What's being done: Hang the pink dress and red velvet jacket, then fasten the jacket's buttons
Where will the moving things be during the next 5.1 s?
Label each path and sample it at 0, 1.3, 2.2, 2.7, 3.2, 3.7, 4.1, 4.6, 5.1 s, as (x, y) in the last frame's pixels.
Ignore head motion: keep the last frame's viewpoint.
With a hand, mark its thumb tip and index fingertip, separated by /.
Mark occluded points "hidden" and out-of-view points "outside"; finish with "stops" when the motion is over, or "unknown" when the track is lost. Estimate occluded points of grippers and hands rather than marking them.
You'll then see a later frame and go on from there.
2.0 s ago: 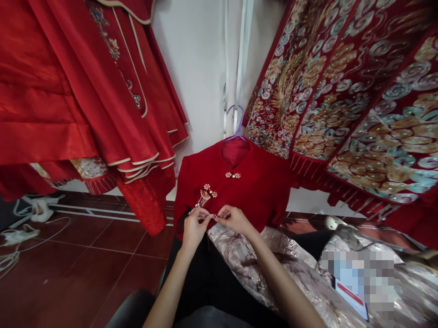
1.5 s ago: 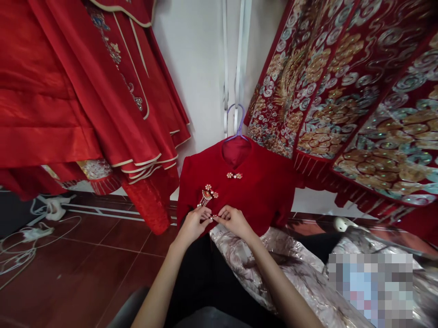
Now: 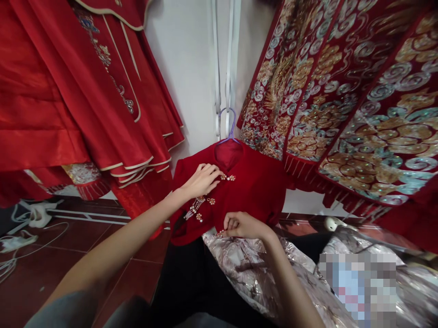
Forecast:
red velvet jacket: (230, 193) (227, 169) (176, 209) stops
pink brocade dress: (255, 269) (255, 269) (242, 240) (240, 241) (241, 240) (246, 244) (246, 245) (245, 243) (237, 242)
left hand: (219, 183)/(224, 178) (201, 180)/(197, 185) (197, 154)/(193, 164) (180, 165)/(178, 176) (197, 171)/(204, 172) (198, 166)/(200, 172) (198, 166)/(201, 173) (201, 170)/(205, 177) (195, 170)/(202, 175)
right hand: (224, 235)/(226, 230) (223, 179)/(243, 170) (270, 162)/(268, 164) (281, 164)/(277, 164) (281, 195)/(281, 195) (301, 188)/(300, 187) (305, 186)/(301, 183) (299, 168)/(294, 168) (264, 162)/(263, 162)

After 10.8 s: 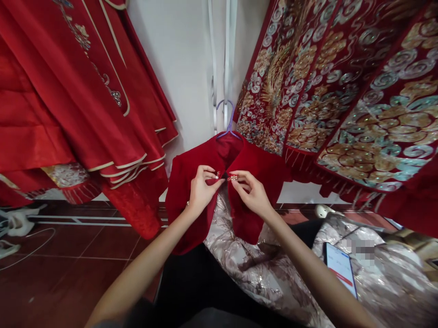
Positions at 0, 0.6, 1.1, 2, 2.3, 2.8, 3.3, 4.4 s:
left hand: (222, 180)/(216, 171) (223, 182)/(224, 178) (227, 183)/(229, 181) (212, 182)/(227, 180) (215, 183)/(225, 177) (194, 197)/(199, 198) (197, 194)/(200, 190) (202, 192)/(201, 187)
right hand: (234, 183)/(231, 174) (232, 177)/(223, 173) (229, 179)/(231, 173) (240, 202)/(235, 175) (243, 204)/(240, 193) (212, 203)/(208, 200) (207, 195)/(205, 191) (205, 189)/(203, 187)

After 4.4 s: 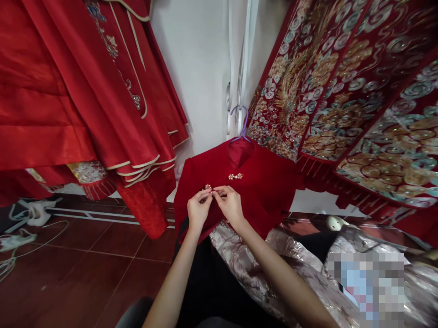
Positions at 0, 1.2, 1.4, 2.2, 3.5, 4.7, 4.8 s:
left hand: (212, 195)/(211, 190) (209, 227)/(206, 219) (208, 228)/(206, 220) (209, 225)/(207, 218) (205, 223)/(205, 218) (211, 197)/(213, 199) (210, 192)/(213, 193)
right hand: (216, 192)/(213, 190) (227, 225)/(226, 220) (227, 224)/(227, 222) (213, 222)/(213, 219) (228, 207)/(226, 208) (228, 228)/(227, 224) (233, 227)/(232, 222)

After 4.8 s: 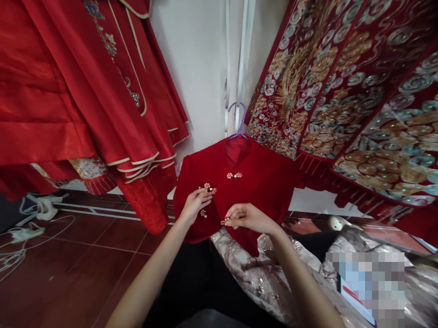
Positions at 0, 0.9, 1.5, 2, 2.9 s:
red velvet jacket: (234, 190) (235, 190) (237, 192) (236, 190) (235, 159)
left hand: (208, 190)/(210, 191) (217, 183)/(223, 191) (239, 180)/(241, 181) (234, 183)/(232, 184) (203, 155)/(194, 157)
right hand: (228, 223)/(227, 219) (233, 234)/(232, 230) (256, 242)/(243, 228) (228, 166)/(228, 155) (273, 164)/(276, 164)

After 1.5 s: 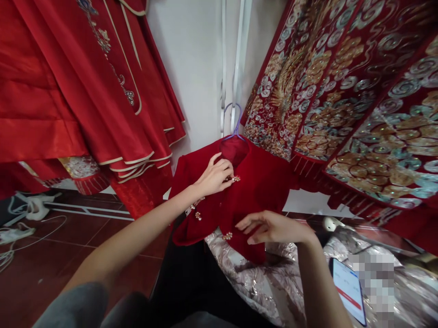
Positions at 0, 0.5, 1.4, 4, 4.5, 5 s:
red velvet jacket: (231, 193) (230, 192) (230, 160) (183, 204) stops
pink brocade dress: (253, 276) (253, 276) (253, 276) (247, 240) (244, 244) (239, 243)
left hand: (234, 182)/(236, 182) (229, 184)/(227, 185) (199, 155)/(189, 158) unknown
right hand: (249, 243)/(237, 230) (223, 167)/(224, 156) (268, 165)/(271, 166) (294, 170)/(291, 171) (267, 158)/(264, 154) (274, 153)/(271, 150)

